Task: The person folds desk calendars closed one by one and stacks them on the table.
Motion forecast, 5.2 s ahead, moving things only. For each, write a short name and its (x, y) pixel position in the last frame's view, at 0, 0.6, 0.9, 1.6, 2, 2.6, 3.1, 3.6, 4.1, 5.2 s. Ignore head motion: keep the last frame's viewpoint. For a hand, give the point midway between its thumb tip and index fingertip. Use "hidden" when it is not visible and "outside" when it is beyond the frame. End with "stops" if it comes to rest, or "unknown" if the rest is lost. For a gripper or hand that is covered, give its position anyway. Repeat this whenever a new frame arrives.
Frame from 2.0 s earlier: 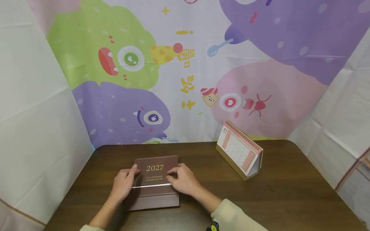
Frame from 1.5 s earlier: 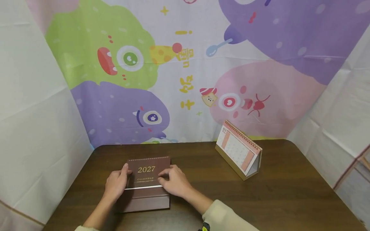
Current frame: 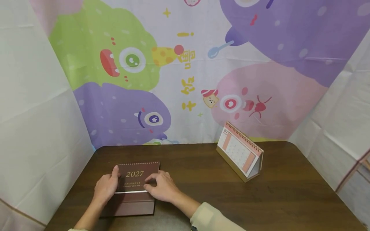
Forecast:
left hand: (120, 167) (121, 169) (121, 169) (123, 161) (129, 160) (140, 158) (147, 157) (153, 154) (159, 150) (175, 148)
right hand: (145, 180) (145, 180) (146, 179) (148, 168) (151, 171) (163, 168) (171, 164) (180, 159) (188, 154) (198, 151)

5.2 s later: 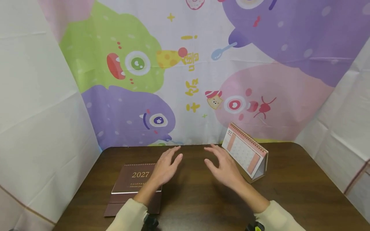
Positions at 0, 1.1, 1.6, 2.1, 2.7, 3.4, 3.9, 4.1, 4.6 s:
left hand: (179, 149) (191, 145) (198, 144) (203, 142) (210, 134) (222, 130) (229, 129) (231, 129) (234, 129)
right hand: (202, 152) (215, 154) (221, 153) (227, 151) (234, 144) (243, 142) (248, 141) stops

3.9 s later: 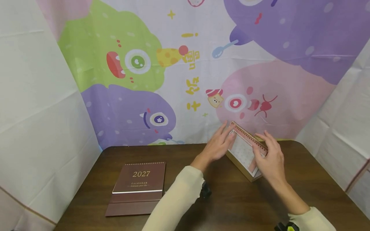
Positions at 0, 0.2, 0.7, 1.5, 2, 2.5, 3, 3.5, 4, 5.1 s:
right hand: (249, 139) (249, 140) (249, 141) (255, 143) (260, 152) (269, 154) (270, 154) (271, 154) (271, 154) (275, 149)

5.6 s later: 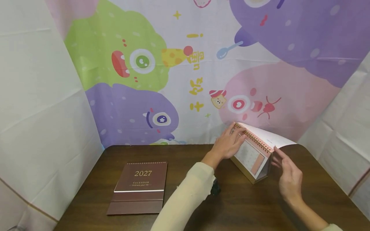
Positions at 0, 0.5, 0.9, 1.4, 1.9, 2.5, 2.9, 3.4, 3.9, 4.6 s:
right hand: (273, 151) (270, 152) (266, 154) (264, 155) (262, 156) (261, 158) (261, 160) (260, 163) (260, 164) (269, 154)

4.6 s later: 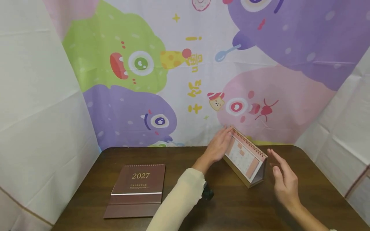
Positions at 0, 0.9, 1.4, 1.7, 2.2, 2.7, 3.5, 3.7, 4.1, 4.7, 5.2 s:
left hand: (227, 129) (236, 133) unknown
right hand: (267, 156) (272, 164) (271, 164) (270, 164) (270, 164) (272, 163) (273, 158) (270, 157) (270, 156) (267, 156) (263, 158)

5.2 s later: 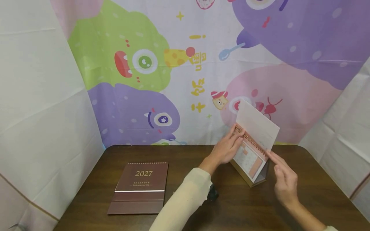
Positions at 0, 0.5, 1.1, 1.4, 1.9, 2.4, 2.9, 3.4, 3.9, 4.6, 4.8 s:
left hand: (239, 132) (228, 118) (222, 117) (218, 120) (215, 126) (212, 132) (210, 134) (211, 137) (217, 139) (225, 136) (227, 134)
right hand: (266, 157) (265, 159) (263, 159) (261, 160) (259, 164) (259, 165) (259, 167) (259, 167) (260, 163) (267, 155) (269, 157)

